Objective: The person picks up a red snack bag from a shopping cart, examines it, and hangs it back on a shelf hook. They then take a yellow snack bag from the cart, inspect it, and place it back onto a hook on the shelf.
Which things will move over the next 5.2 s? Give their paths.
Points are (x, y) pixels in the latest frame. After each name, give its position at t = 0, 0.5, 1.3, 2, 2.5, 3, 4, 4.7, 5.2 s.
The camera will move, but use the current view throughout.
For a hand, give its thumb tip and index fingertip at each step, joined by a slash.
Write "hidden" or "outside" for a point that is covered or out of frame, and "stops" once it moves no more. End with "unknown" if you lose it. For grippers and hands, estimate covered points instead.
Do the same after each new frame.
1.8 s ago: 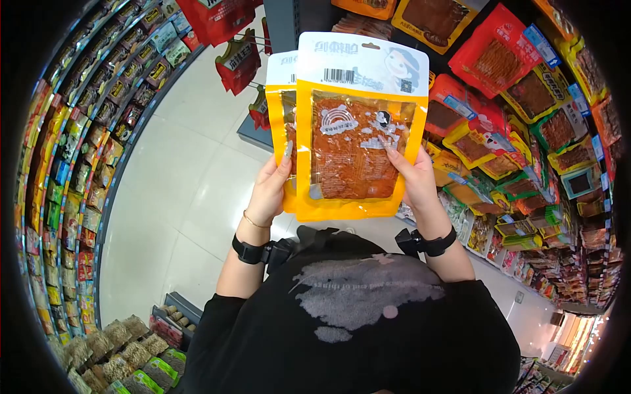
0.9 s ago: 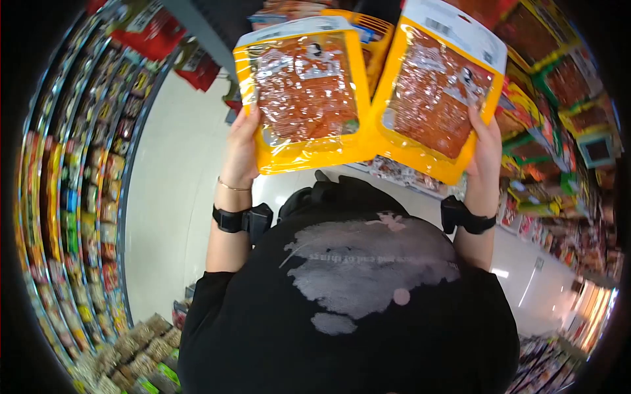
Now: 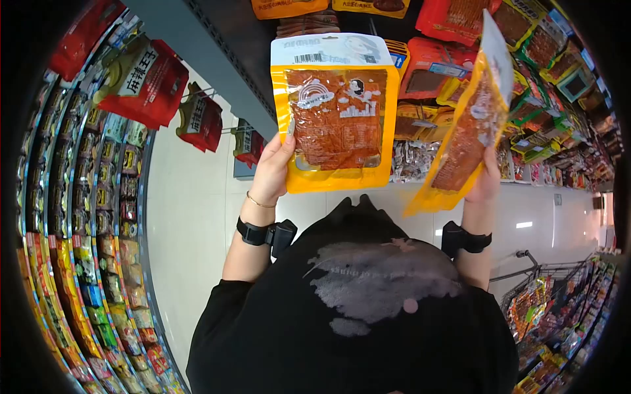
yellow snack bag with white top: (335, 113) (326, 115) (410, 102) (478, 100) (439, 108) (450, 121) (403, 67) outside outside
yellow snack bag with white top: (471, 123) (377, 138) (444, 140) hidden hidden hidden hidden hidden hidden
left hand: (289, 136)/(304, 122) (318, 149)/(336, 141) (402, 153)/(408, 137) (503, 131)/(497, 110) (442, 98)/(445, 97) (467, 109)/(462, 104) (380, 31)/(383, 32) outside outside
right hand: (488, 146)/(477, 123) (412, 155)/(408, 143) (465, 157)/(463, 143) (501, 144)/(504, 121) (516, 127)/(533, 107) (507, 111)/(498, 107) (463, 49)/(454, 47) outside outside

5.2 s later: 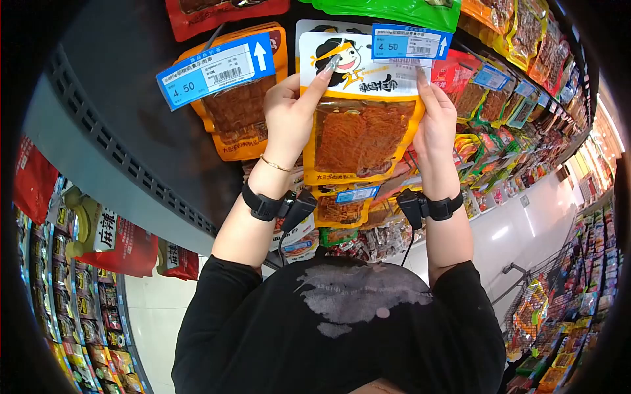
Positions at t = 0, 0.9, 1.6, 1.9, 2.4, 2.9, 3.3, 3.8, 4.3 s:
yellow snack bag with white top: (363, 113) (354, 103) (341, 88) (341, 93) (341, 93) hidden hidden hidden hidden
left hand: (329, 73)/(330, 79) (320, 61)/(317, 74) (317, 57)/(311, 59) (343, 118)/(320, 93) (500, 297)/(506, 287) (520, 320)/(520, 317) (533, 292)/(532, 290) (542, 281)/(542, 277) (548, 307)/(553, 298)
right hand: (423, 82)/(414, 77) (405, 69)/(398, 68) (445, 206)/(436, 197) (488, 248)/(481, 237) (528, 333)/(527, 327) (509, 384)/(509, 381) (541, 353)/(540, 351) (549, 352)/(547, 352) (547, 347)/(548, 349)

